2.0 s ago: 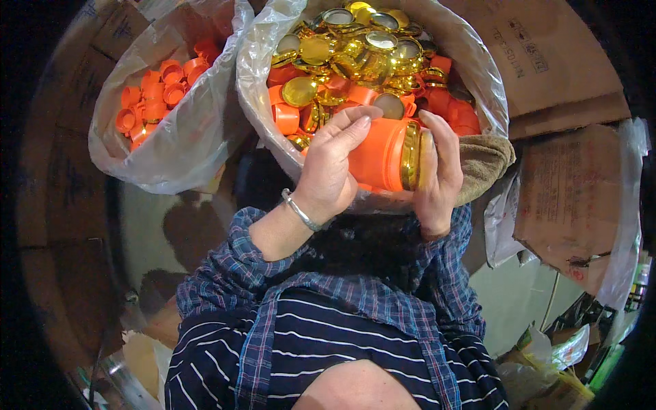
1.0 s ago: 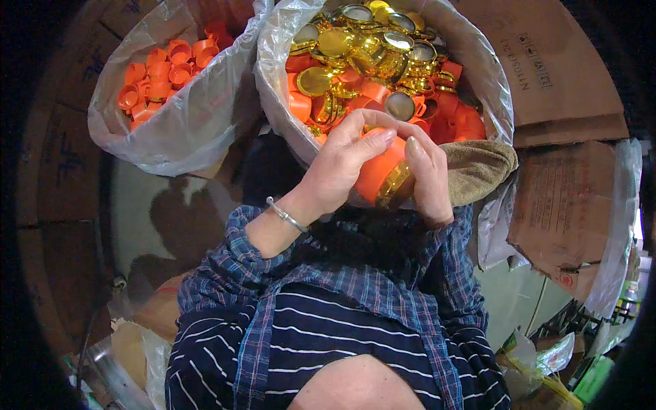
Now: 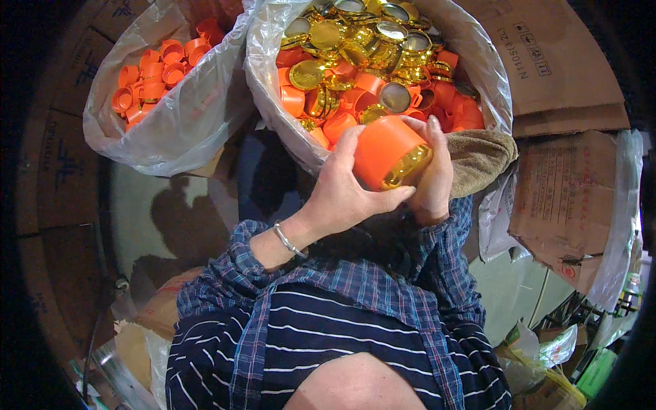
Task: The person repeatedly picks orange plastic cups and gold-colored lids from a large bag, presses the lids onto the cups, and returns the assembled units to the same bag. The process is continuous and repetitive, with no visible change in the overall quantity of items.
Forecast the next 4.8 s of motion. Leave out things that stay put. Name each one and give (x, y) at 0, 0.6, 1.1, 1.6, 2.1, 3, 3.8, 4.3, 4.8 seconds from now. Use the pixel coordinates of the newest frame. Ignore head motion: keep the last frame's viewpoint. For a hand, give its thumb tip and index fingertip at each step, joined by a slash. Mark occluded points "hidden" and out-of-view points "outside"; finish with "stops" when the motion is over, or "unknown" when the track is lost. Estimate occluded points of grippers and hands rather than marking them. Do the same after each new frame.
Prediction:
orange plastic cup: (386, 151) (390, 165) (371, 146) (230, 76) hidden hidden hidden hidden hidden
gold lid: (408, 167) (404, 189) (396, 152) (264, 88) hidden hidden hidden hidden hidden
orange plastic cup: hidden hidden hidden hidden hidden (338, 106) (349, 145) (350, 158) (344, 152)
gold lid: (395, 97) (395, 97) (395, 97) (395, 97) (395, 97) (400, 104) (383, 150) (380, 157) (365, 156)
left hand: (410, 196)/(379, 120) (404, 203)/(388, 148) (360, 127)/(378, 125) (205, 62)/(221, 52) (294, 105)/(294, 96) (317, 74)/(324, 72) (318, 109)/(351, 102) (324, 131)/(359, 121) (328, 107)/(355, 112)
right hand: (436, 119)/(397, 120) (422, 123)/(397, 132) (406, 129)/(411, 113) (357, 150)/(384, 92) (397, 137)/(414, 133) (399, 121)/(400, 111) (356, 162)/(386, 123) (358, 171)/(371, 101) (343, 163)/(362, 111)

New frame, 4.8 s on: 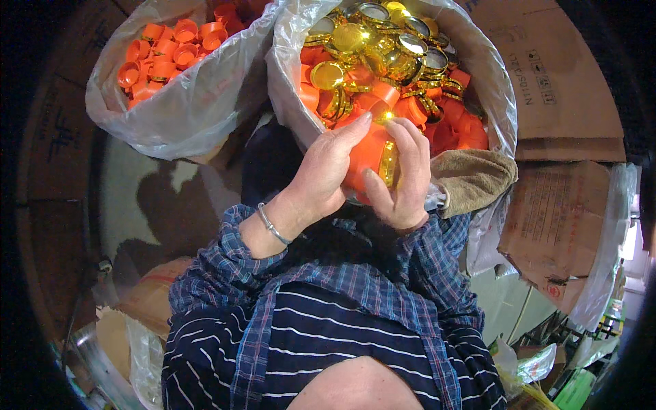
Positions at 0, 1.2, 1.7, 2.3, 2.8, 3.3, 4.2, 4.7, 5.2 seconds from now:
orange plastic cup: (367, 158) (335, 196) (321, 167) hidden hidden hidden hidden hidden hidden
gold lid: (388, 164) (353, 210) (334, 187) hidden hidden hidden hidden hidden hidden
orange plastic cup: hidden hidden hidden hidden hidden hidden (458, 165) (458, 165) (423, 163)
gold lid: hidden (418, 159) (418, 159) (404, 161) (426, 135) (416, 171) (558, 146) (476, 99) (436, 176)
brown cloth: (474, 178) (474, 178) (474, 178) (474, 178) (474, 178) (474, 178) (509, 197) (484, 123) (497, 122)
left hand: (357, 111)/(380, 120) (336, 144)/(362, 151) (302, 142)/(342, 143) (210, 93)/(218, 86) (281, 120)/(289, 118) (364, 164)/(358, 142) (378, 191)/(372, 176) (375, 192)/(370, 178) (371, 196)/(374, 175)
right hand: (365, 168)/(391, 120) (344, 219)/(342, 180) (309, 203)/(339, 148) (418, 160)/(411, 149) (433, 125)/(432, 124) (417, 159)/(420, 158) (564, 146)/(556, 141) (488, 90)/(489, 90) (442, 164)/(441, 162)

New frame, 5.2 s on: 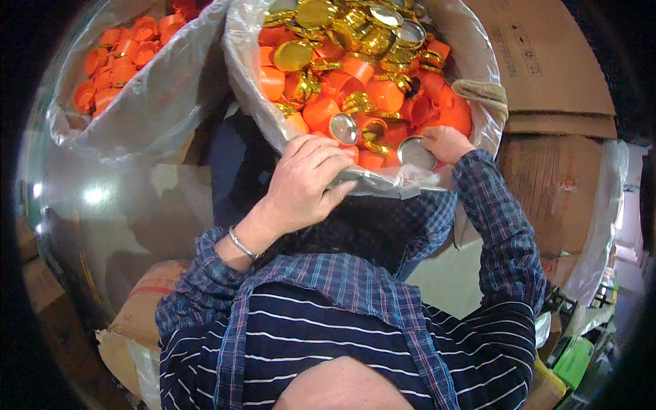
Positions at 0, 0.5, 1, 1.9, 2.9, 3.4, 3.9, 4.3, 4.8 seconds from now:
orange plastic cup: (402, 145) (352, 148) (321, 140) (328, 144) (340, 136) (316, 147) (305, 125) hidden hidden
gold lid: (417, 154) (430, 176) (361, 142) (345, 175) (377, 135) (346, 160) (346, 128) hidden hidden
orange plastic cup: hidden hidden (442, 141) (442, 141) (442, 141) (442, 141) (442, 141) (436, 138) (341, 71)
left hand: (347, 186)/(348, 164) (300, 128)/(344, 121) (307, 130)/(317, 113) (314, 122)/(325, 117) (339, 137)/(351, 117) (293, 105)/(324, 99) (274, 87)/(318, 80) (142, 22)/(128, 11) (338, 91)/(338, 77)
right hand: (423, 141)/(422, 138) (421, 143)/(403, 146) (345, 156)/(379, 127) (353, 132)/(346, 104) (376, 131)/(383, 98) (324, 163)/(346, 109) (310, 137)/(357, 80) (438, 119)/(445, 112) (398, 102)/(401, 103)

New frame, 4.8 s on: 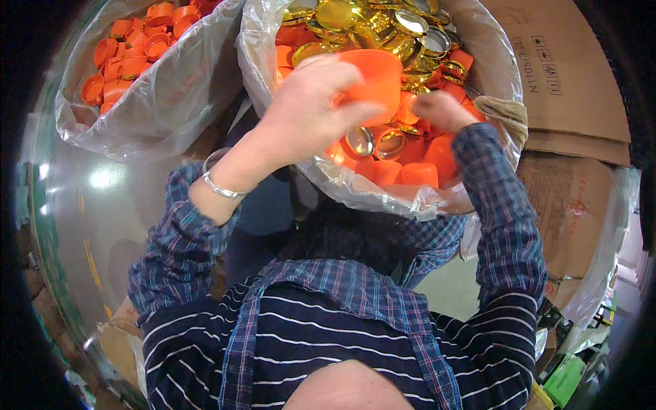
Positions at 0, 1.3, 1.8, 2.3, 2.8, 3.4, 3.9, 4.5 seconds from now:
orange plastic cup: (367, 87) (357, 154) (354, 159) (361, 137) (323, 121) (354, 151) (359, 174) (366, 154)
gold lid: hidden (396, 144) (394, 148) (419, 122) hidden hidden hidden hidden
gold lid: hidden hidden hidden (386, 174) (387, 154) (396, 138) (398, 161) (407, 146)
left hand: (361, 106)/(361, 91) (364, 130)/(364, 105) (359, 125)/(370, 109) (329, 104)/(350, 92) (274, 98)/(300, 83) (318, 115)/(342, 99) (344, 141)/(360, 120) (360, 136)/(365, 133)
right hand: (418, 114)/(421, 114) (395, 131)/(402, 97) (398, 117)/(419, 81) (423, 97)/(426, 81) (380, 166)/(388, 139) (408, 111)/(403, 93) (371, 173)/(403, 109) (389, 145)/(401, 103)

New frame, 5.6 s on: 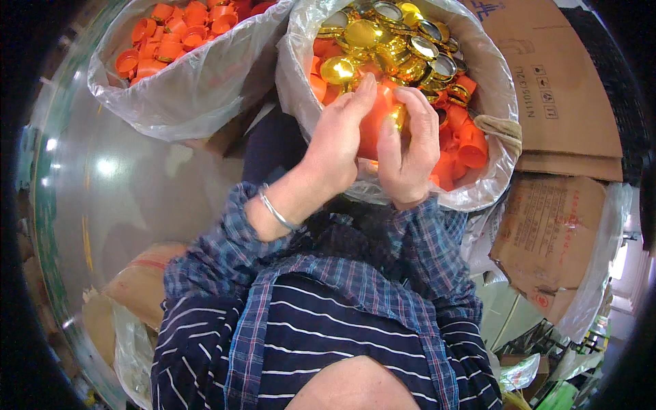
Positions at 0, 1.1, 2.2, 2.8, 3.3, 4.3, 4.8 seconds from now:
orange plastic cup: (373, 120) (387, 113) (294, 41) hidden hidden hidden hidden
gold lid: (398, 119) hidden (327, 54) hidden hidden hidden hidden
orange plastic cup: hidden hidden hidden hidden hidden (360, 128) (370, 141)
gold lid: hidden hidden (401, 151) (401, 157) (453, 150) (444, 155) (398, 141)
left hand: (367, 88)/(381, 96) (401, 120)/(386, 111) (281, 16)/(273, 8) (257, 99)/(259, 95) (265, 117)/(268, 116) (355, 102)/(366, 97) (358, 105)/(375, 99)
right hand: (391, 116)/(404, 89) (426, 102)/(408, 86) (389, 98)/(403, 69) (408, 147)/(411, 145) (465, 144)/(464, 140) (458, 142)/(456, 139) (387, 161)/(410, 107)

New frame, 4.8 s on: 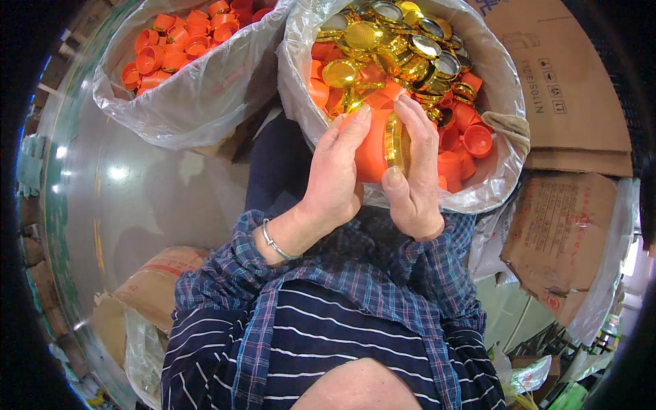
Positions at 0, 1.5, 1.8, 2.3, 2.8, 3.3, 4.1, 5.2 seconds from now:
orange plastic cup: (369, 146) (370, 142) (361, 150) (347, 148) (190, 18) hidden hidden hidden
gold lid: (398, 145) (396, 133) (390, 157) (375, 156) (225, 9) hidden hidden hidden
orange plastic cup: (477, 140) (477, 140) (477, 140) (477, 140) (477, 140) (461, 137) (351, 108) (375, 133)
gold lid: hidden hidden hidden hidden hidden hidden (418, 104) (414, 129)
left hand: (354, 110)/(373, 103) (361, 122)/(373, 114) (354, 131)/(374, 120) (331, 134)/(362, 127) (192, 25)/(191, 10) (332, 90)/(330, 67) (334, 97)/(353, 91) (382, 142)/(376, 115)
right hand: (384, 166)/(408, 109) (386, 142)/(403, 98) (369, 157)/(396, 117) (352, 157)/(387, 117) (408, 136)/(413, 120) (460, 130)/(472, 138) (429, 100)/(435, 99) (397, 139)/(412, 105)

